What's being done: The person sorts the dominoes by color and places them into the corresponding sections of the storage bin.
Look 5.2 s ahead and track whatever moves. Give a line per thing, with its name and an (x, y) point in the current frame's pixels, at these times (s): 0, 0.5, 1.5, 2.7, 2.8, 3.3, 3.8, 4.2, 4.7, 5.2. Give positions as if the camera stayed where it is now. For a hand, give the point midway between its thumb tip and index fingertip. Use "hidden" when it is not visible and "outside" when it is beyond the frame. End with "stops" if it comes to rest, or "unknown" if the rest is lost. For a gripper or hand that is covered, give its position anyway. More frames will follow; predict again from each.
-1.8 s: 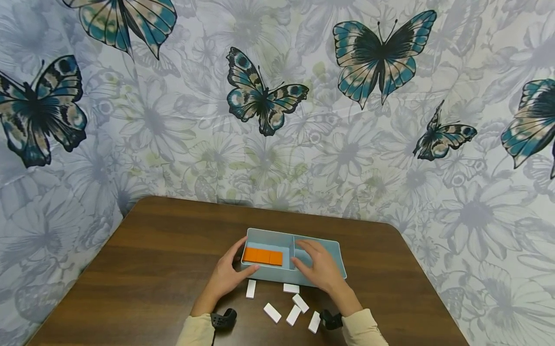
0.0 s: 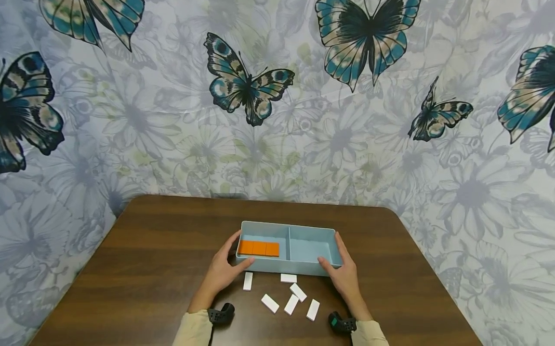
white domino: (248, 281) (248, 281) (248, 281) (253, 280) (254, 281) (264, 279) (272, 269) (280, 260) (288, 249) (296, 244)
left hand: (246, 246) (240, 251) (250, 280) (254, 284) (255, 285) (266, 285) (274, 273) (281, 264) (291, 255) (297, 249)

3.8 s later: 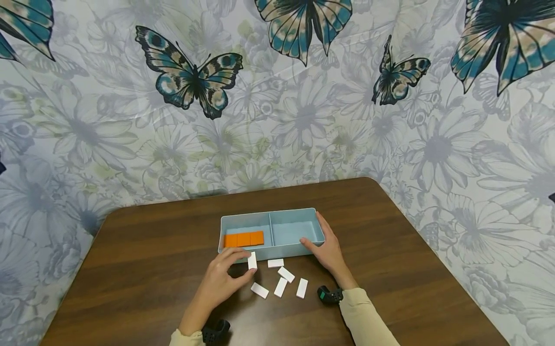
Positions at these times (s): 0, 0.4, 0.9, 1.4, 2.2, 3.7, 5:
white domino: (252, 260) (259, 250) (266, 239) (274, 233) (285, 229) (299, 226) (310, 229)
left hand: (252, 265) (258, 255) (266, 244) (273, 237) (286, 234) (299, 230) (309, 233)

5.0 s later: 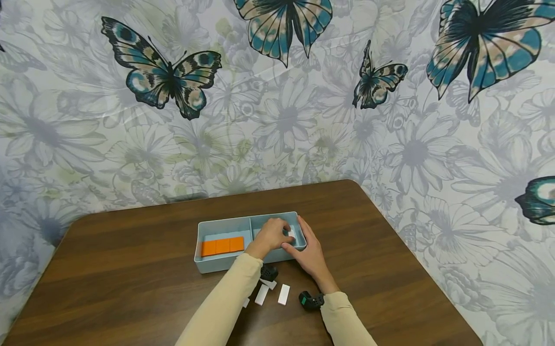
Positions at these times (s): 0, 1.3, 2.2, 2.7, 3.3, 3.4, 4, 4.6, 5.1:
left hand: (292, 238) (293, 239) (294, 240) (294, 236) (294, 230) (294, 230) (289, 226) (281, 226) (275, 231)

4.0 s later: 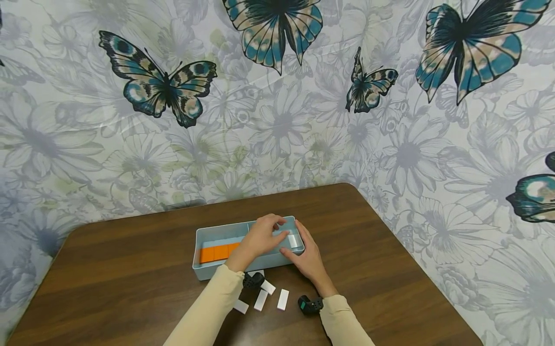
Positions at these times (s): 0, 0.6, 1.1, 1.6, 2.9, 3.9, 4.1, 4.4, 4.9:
left hand: (287, 230) (279, 230) (273, 235) (265, 242) (245, 272) (235, 301) (237, 304) stops

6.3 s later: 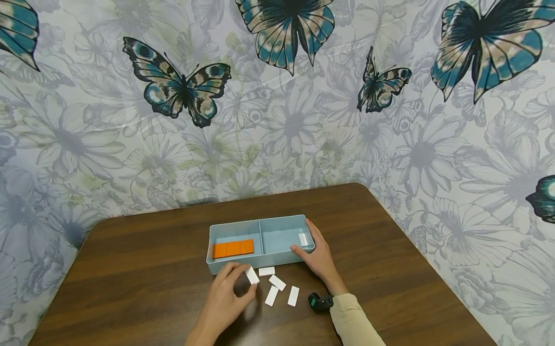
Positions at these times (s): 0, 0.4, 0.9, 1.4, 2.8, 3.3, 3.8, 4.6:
white domino: (251, 276) (257, 266) (263, 256) (267, 249) (280, 239) (284, 238) (286, 235) (292, 237)
left hand: (252, 280) (258, 270) (264, 259) (267, 252) (280, 243) (284, 241) (287, 239) (291, 240)

